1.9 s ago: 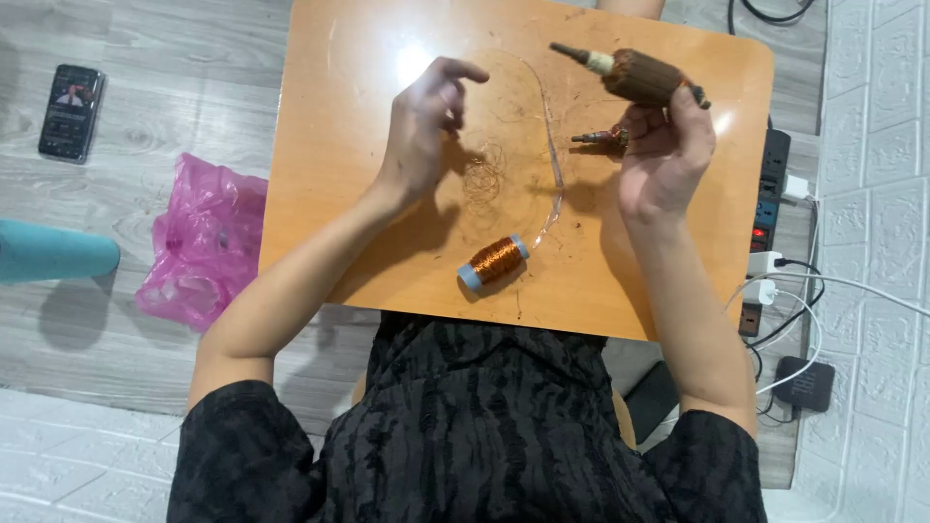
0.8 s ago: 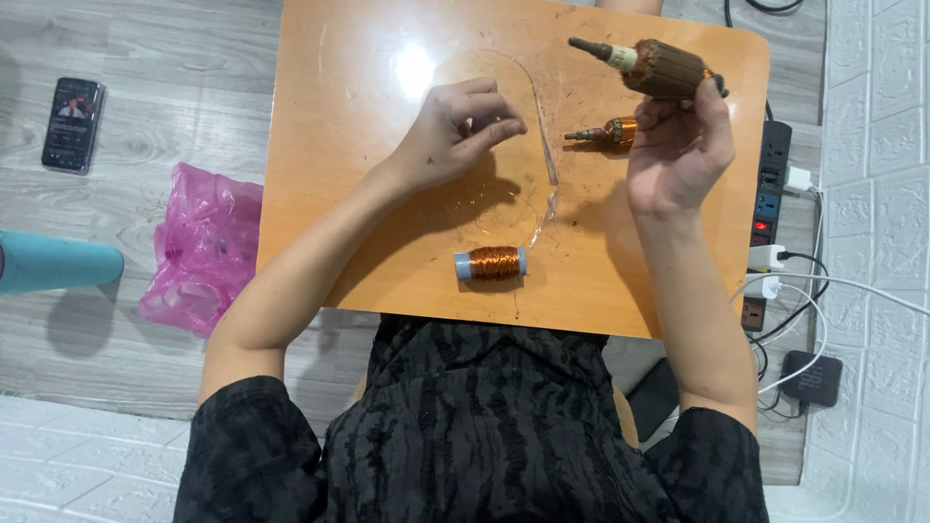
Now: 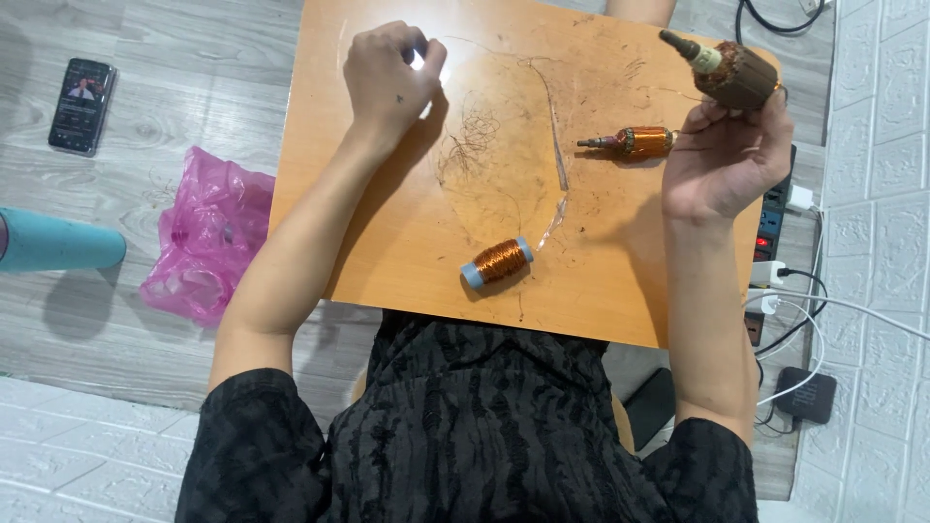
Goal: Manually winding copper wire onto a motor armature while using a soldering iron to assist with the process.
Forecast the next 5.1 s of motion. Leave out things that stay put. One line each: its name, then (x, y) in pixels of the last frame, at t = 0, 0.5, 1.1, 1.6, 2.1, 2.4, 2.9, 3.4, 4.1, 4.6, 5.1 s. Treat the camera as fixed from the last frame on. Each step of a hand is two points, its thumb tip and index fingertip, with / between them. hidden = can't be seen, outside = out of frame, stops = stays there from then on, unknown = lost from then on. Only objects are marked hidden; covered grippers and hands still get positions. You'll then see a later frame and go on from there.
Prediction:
dark brown motor armature: (737, 76) (929, 41) (856, 53) (833, 47) (920, 37) outside outside (755, 59) (537, 123) (529, 127) (539, 159)
loose thin copper wire: (465, 145) (458, 119) (446, 141) (446, 141) (548, 152) (534, 148) (513, 139) (462, 147) (407, 156) (422, 148) (424, 141)
left hand: (431, 44)/(430, 58) (385, 19)/(385, 28) (470, 89)/(491, 20) (553, 159)/(558, 108) (539, 156)/(527, 162) (489, 126)/(488, 146) (475, 119)/(475, 132) (504, 81)/(527, 37) (550, 140)/(569, 88) (538, 144)/(551, 87) (558, 176)/(561, 137)
right hand: (779, 101)/(757, 85) outside (903, 91)/(870, 56) (875, 90)/(832, 50) outside/(918, 46) outside outside (798, 74)/(794, 56) (559, 128)/(569, 102) (563, 136)/(566, 128) (572, 131)/(573, 134)

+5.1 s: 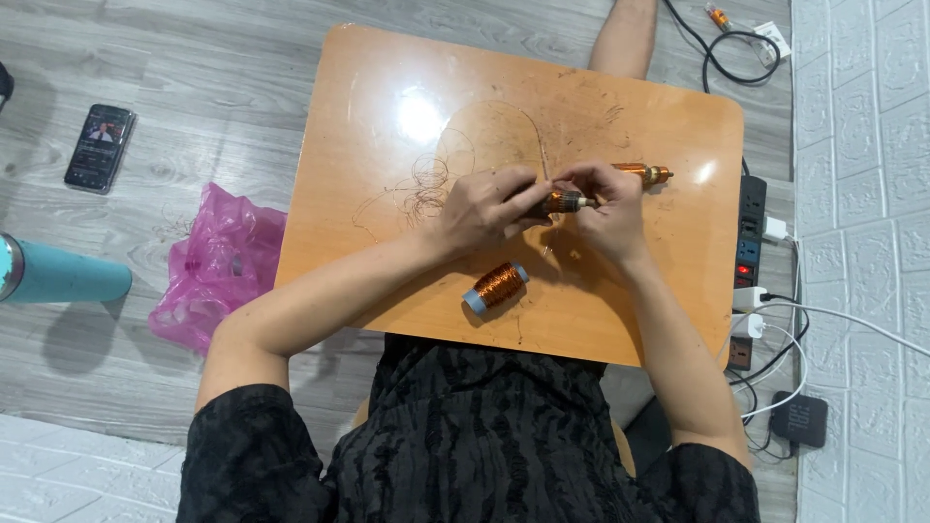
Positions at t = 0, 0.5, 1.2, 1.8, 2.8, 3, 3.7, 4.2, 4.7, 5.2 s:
dark brown motor armature: (529, 203) (533, 192) (512, 171) (524, 197) (543, 188) (538, 177) (542, 169) (530, 178) (520, 177) (517, 180)
left hand: (546, 219)/(547, 184) (541, 209)/(556, 187) (531, 178)/(525, 151) (544, 207)/(549, 176) (546, 196)/(556, 166) (543, 189)/(553, 156) (564, 208)/(558, 151) (551, 195)/(554, 160) (540, 188)/(538, 141) (539, 190)/(540, 143)
right hand: (557, 179)/(557, 181) (565, 170)/(572, 173) (544, 189)/(547, 196) (554, 173)/(555, 175) (570, 185)/(568, 180) (571, 171)/(566, 167) (573, 182)/(567, 170) (557, 185)/(552, 184) (551, 186)/(546, 193) (548, 189)/(551, 197)

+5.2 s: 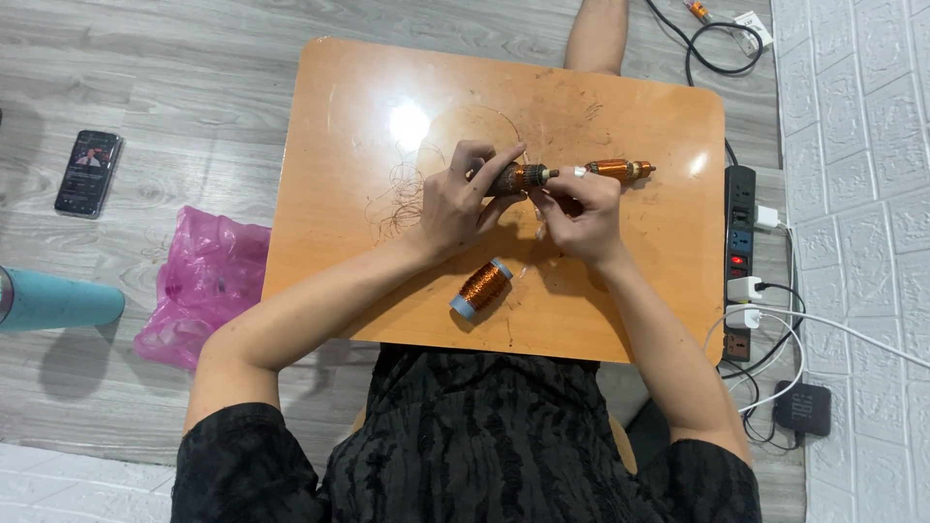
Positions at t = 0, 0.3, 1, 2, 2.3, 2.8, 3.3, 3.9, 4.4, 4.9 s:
dark brown motor armature: (500, 179) (508, 189) (515, 215) (497, 179) (508, 193) (498, 182) (499, 180) (510, 194) (504, 186) (493, 168)
loose thin copper wire: (404, 200) (403, 198) (433, 173) (443, 150) (461, 144) (474, 143) (498, 144) (510, 150) (524, 149) (529, 145)
left hand: (524, 188)/(521, 141) (523, 194)/(525, 157) (528, 205)/(532, 210) (510, 179)/(509, 155) (519, 194)/(529, 181) (502, 177)/(517, 168) (511, 175)/(510, 157) (519, 187)/(529, 177) (514, 178)/(526, 167) (515, 170)/(501, 147)
right hand: (530, 186)/(533, 194) (541, 179)/(533, 176) (563, 168)/(573, 172) (526, 183)/(526, 192) (541, 166)/(541, 168) (533, 180)/(536, 184) (525, 187)/(528, 193) (542, 169)/(540, 174) (537, 184)/(539, 190) (528, 190)/(529, 197)

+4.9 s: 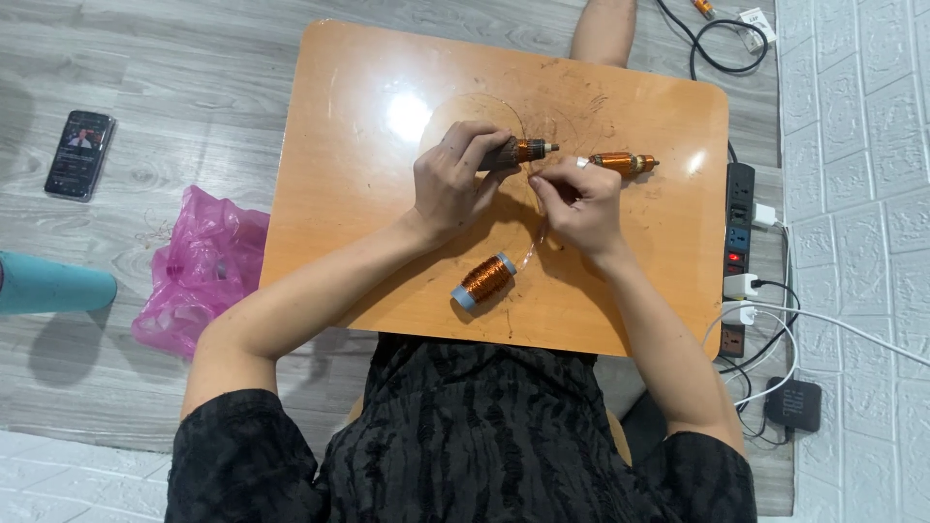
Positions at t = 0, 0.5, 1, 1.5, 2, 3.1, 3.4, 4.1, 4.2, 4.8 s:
dark brown motor armature: (497, 155) (511, 177) (518, 181) (504, 165) (501, 162) (503, 165) (498, 159) stops
loose thin copper wire: (535, 132) (542, 129) (544, 134) (542, 136) (542, 136) (547, 139) (546, 139) (548, 149) stops
left hand: (519, 158)/(506, 134) (521, 177)/(528, 157) (521, 176)/(534, 169) (513, 154)/(522, 143) (520, 163)/(516, 136) (513, 159)/(523, 146) (512, 155)/(514, 135) (501, 155)/(525, 128) (508, 162)/(523, 126) (499, 147)/(522, 125)
right hand: (532, 178)/(533, 185) (539, 162)/(537, 167) (542, 171)/(548, 177) (530, 178)/(533, 182) (532, 174)/(533, 183) (532, 178)/(533, 179) (527, 176)/(529, 177) (526, 182)/(522, 167) (527, 181)/(523, 172) (534, 175)/(532, 178)

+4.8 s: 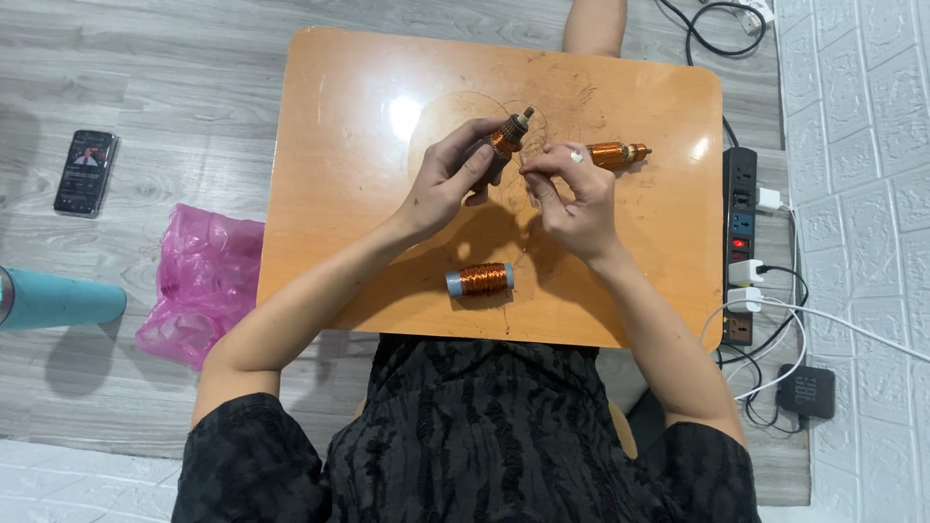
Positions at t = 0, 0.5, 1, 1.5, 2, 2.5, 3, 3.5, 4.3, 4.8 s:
dark brown motor armature: (490, 154) (474, 154) (469, 148) (474, 156) (482, 161) (491, 175) (487, 177) (480, 173) (488, 178) (488, 182)
loose thin copper wire: (535, 148) (532, 151) (527, 163) (523, 178) (521, 185) (521, 190) (520, 193) stops
left hand: (488, 143)/(511, 120) (510, 160)/(499, 123) (485, 141)/(483, 130) (504, 165)/(494, 126) (502, 164)/(508, 134) (487, 140)/(509, 153) (496, 140)/(508, 160) (504, 161)/(503, 147) (511, 166)/(507, 164) (507, 160)/(511, 160)
right hand: (525, 169)/(523, 172) (524, 170)/(518, 169) (517, 193)/(505, 197) (520, 181)/(514, 185) (523, 172)/(517, 173) (529, 170)/(524, 170) (527, 176)/(524, 173) (523, 177)/(519, 174) (518, 179)/(515, 176) (517, 184)/(515, 185)

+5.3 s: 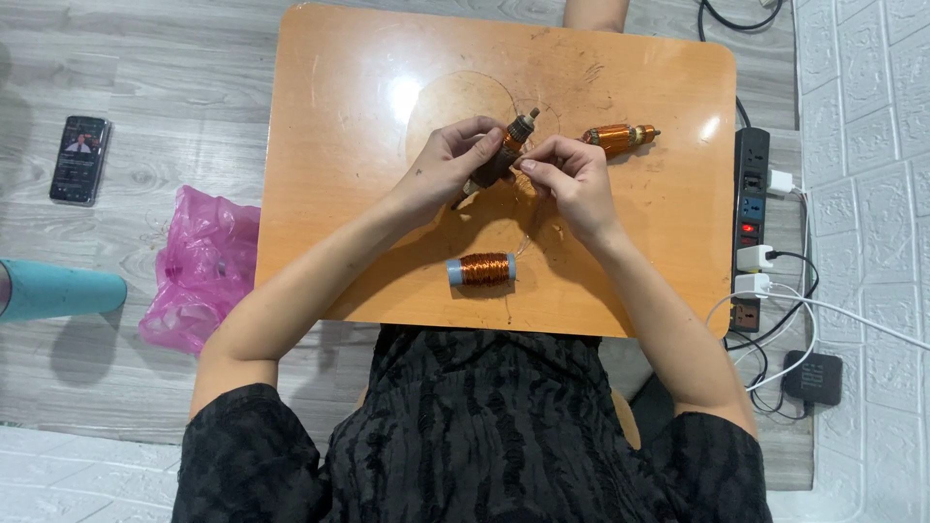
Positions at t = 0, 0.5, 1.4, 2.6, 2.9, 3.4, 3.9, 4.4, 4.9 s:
dark brown motor armature: (494, 161) (489, 156) (494, 165) (488, 202) (488, 203) (500, 202) (545, 162) (567, 156) (557, 157)
loose thin copper wire: (523, 180) (522, 180) (526, 183) (523, 211) (523, 214) (530, 207) (530, 207) (534, 189) (529, 190)
left hand: (498, 128)/(514, 131) (503, 133)/(507, 122) (503, 129)/(521, 145) (506, 159)/(512, 160) (507, 158)/(512, 165) (513, 172)/(528, 181) (503, 216)/(532, 145) (533, 180)/(530, 151) (523, 161)/(526, 161)
right hand: (524, 165)/(521, 165) (527, 163)/(524, 164) (527, 163)/(526, 165) (517, 214)/(513, 179) (511, 219)/(503, 184) (518, 219)/(526, 187) (577, 131)/(581, 139) (604, 128)/(606, 149) (590, 133)/(593, 151)

